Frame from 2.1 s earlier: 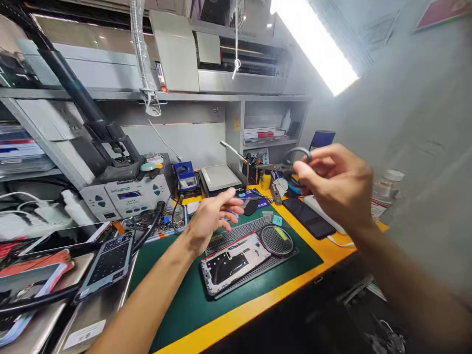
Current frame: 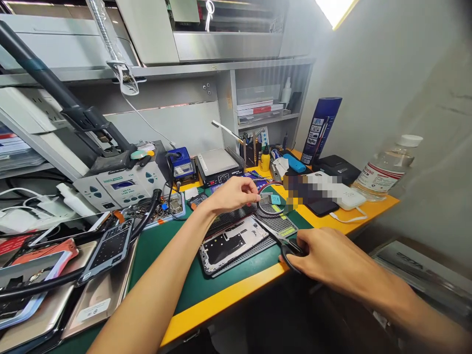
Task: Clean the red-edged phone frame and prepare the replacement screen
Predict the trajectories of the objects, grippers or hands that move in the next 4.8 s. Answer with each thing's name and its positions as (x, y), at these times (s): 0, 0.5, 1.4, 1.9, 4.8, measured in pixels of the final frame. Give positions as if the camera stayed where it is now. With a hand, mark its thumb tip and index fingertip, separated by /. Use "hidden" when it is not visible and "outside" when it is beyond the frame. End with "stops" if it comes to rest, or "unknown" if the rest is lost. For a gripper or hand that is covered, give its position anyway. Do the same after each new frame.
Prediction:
black-handled scissors: (281, 242) (283, 238) (284, 236) (286, 237) (288, 210)
roll of thin red tape: (272, 201) (270, 196) (268, 195) (269, 195) (237, 194)
left hand: (265, 198)/(259, 199) (262, 198)/(254, 198) (260, 198)/(253, 198) (259, 198)/(252, 198) (206, 276)/(192, 236)
right hand: (295, 251)/(313, 260) (295, 246)/(309, 256) (294, 245)/(309, 251) (295, 245)/(308, 252) (225, 236)/(217, 243)

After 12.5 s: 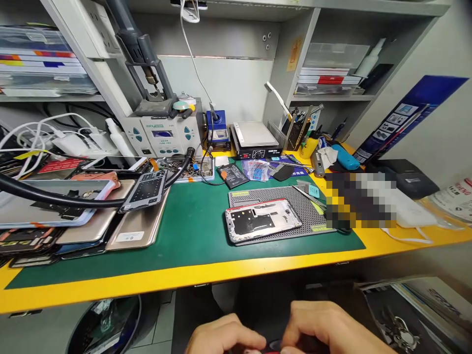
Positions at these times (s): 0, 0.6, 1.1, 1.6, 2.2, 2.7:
roll of thin red tape: hidden hidden hidden (288, 259) (268, 251) (269, 255)

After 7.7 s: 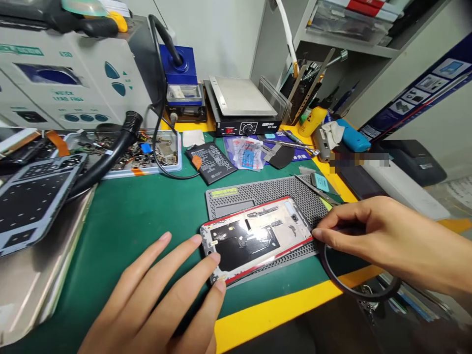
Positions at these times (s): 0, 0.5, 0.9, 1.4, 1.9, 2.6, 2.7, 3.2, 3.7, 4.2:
black-handled scissors: (326, 198) (326, 198) (326, 198) (326, 198) (326, 198) (326, 198) (326, 198) (326, 198) (330, 203) (333, 207)
roll of thin red tape: hidden (360, 267) (360, 266) (360, 265) (364, 266) (365, 274) (366, 277) (389, 287) (377, 284) (347, 276)

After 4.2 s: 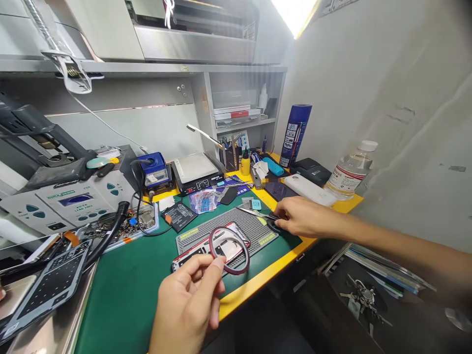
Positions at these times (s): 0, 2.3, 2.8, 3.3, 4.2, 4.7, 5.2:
black-handled scissors: (267, 218) hidden (295, 230) (281, 221) stops
roll of thin red tape: (229, 251) (225, 237) hidden hidden (103, 311) hidden hidden
red-edged phone frame: (210, 254) (210, 254) (210, 254) (212, 257) (215, 253) (216, 260) (222, 269)
left hand: (227, 254)/(223, 281) (215, 238)/(215, 257) unknown

